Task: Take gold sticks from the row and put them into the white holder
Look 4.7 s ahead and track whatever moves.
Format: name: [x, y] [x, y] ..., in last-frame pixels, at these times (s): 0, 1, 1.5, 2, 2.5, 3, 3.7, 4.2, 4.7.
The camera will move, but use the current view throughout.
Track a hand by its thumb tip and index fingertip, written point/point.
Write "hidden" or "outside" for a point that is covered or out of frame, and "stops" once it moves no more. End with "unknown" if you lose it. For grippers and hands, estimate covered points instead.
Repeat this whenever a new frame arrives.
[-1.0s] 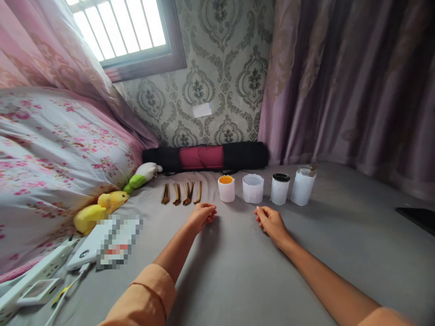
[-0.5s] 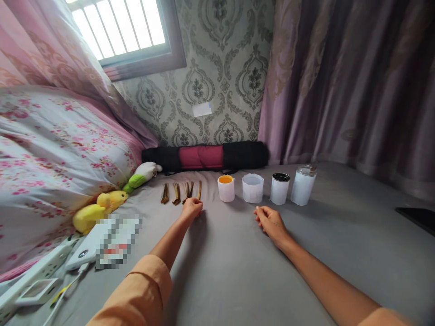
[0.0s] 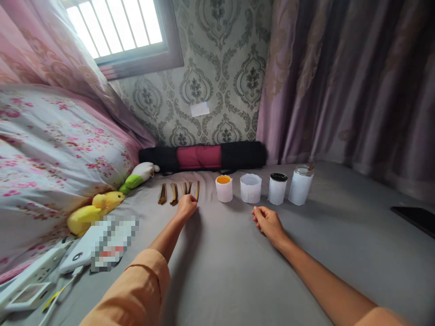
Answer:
left hand: [194, 203]/[197, 202] [195, 200]/[195, 198] [193, 202]/[197, 199] [193, 201]/[197, 199] [194, 201]/[197, 199] [194, 200]/[197, 199] [196, 199]/[197, 200] [196, 199]/[198, 199] [199, 196]/[200, 196]

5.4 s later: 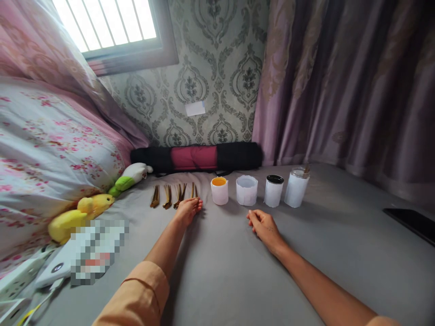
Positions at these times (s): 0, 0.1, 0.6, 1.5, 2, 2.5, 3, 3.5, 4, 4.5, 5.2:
thin gold stick: [196, 193] [197, 194] [200, 197] [205, 198] [210, 196] [217, 191] [229, 191] [244, 199] [250, 207] [253, 206] [254, 209]
left hand: [199, 200]/[200, 199] [199, 201]/[201, 200] [206, 206]/[206, 202] [216, 209]/[217, 207] [218, 212]/[220, 208] [221, 215]/[226, 210] [224, 218]/[230, 214] [227, 225]/[236, 218] [229, 228]/[237, 223] [230, 228]/[238, 225] [229, 222]/[232, 218]

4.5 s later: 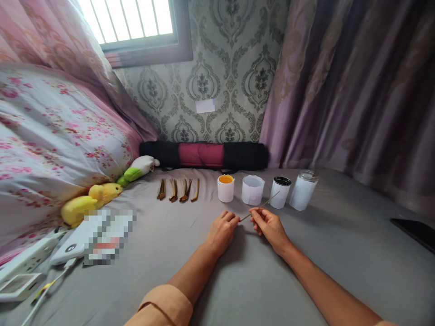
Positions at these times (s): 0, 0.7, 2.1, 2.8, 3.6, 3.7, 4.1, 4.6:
thin gold stick: [260, 206] [261, 209] [262, 209] [259, 212] [255, 215] stops
left hand: [236, 225]/[243, 223] [235, 219]/[238, 216] [239, 219]/[243, 223] [238, 220]/[240, 223] stops
right hand: [254, 211]/[249, 212] [255, 211]/[251, 211] [255, 212]/[250, 211] [259, 210]/[255, 210] [278, 205]/[274, 206] [280, 205]/[275, 206] [287, 205]/[281, 206] [286, 205]/[281, 206]

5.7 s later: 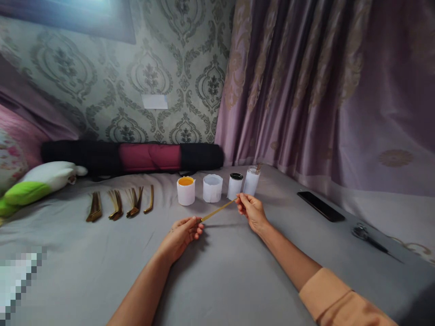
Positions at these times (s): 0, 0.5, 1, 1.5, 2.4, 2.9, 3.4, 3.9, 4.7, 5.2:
thin gold stick: [220, 209] [237, 199] [263, 182] [272, 172] [270, 155] [268, 155] [263, 158] [260, 161] [258, 164] [257, 166]
right hand: [242, 195]/[238, 197] [260, 186]/[257, 188] [286, 171]/[284, 173] [298, 158]/[295, 161] [287, 136]/[283, 140] [284, 135]/[280, 138] [274, 139]/[270, 142] [264, 146]/[261, 148] [259, 155]/[258, 157] [257, 159]/[257, 161]

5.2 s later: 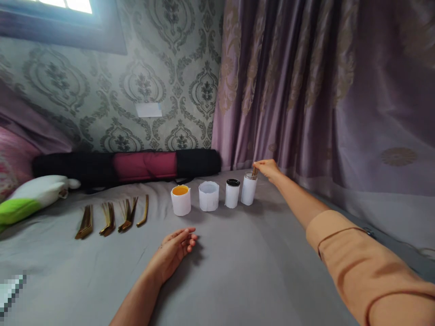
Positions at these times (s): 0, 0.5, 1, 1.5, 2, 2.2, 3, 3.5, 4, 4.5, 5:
right hand: [254, 164]/[254, 165] [253, 167]/[253, 168] [254, 167]/[254, 167] [256, 167]/[254, 167] [259, 167]/[257, 167] [261, 165]/[259, 165] [268, 161]/[264, 162] [263, 172]/[259, 175] [237, 200]/[233, 204] [218, 209]/[216, 215] [218, 210]/[215, 217]

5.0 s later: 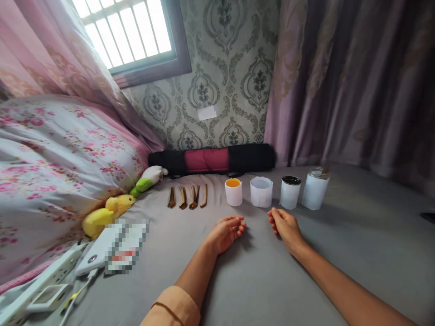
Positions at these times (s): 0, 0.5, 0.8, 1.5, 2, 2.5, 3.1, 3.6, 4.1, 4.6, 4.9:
left hand: [240, 219]/[243, 218] [238, 216]/[237, 215] [230, 211]/[229, 213] [204, 206]/[205, 205] stops

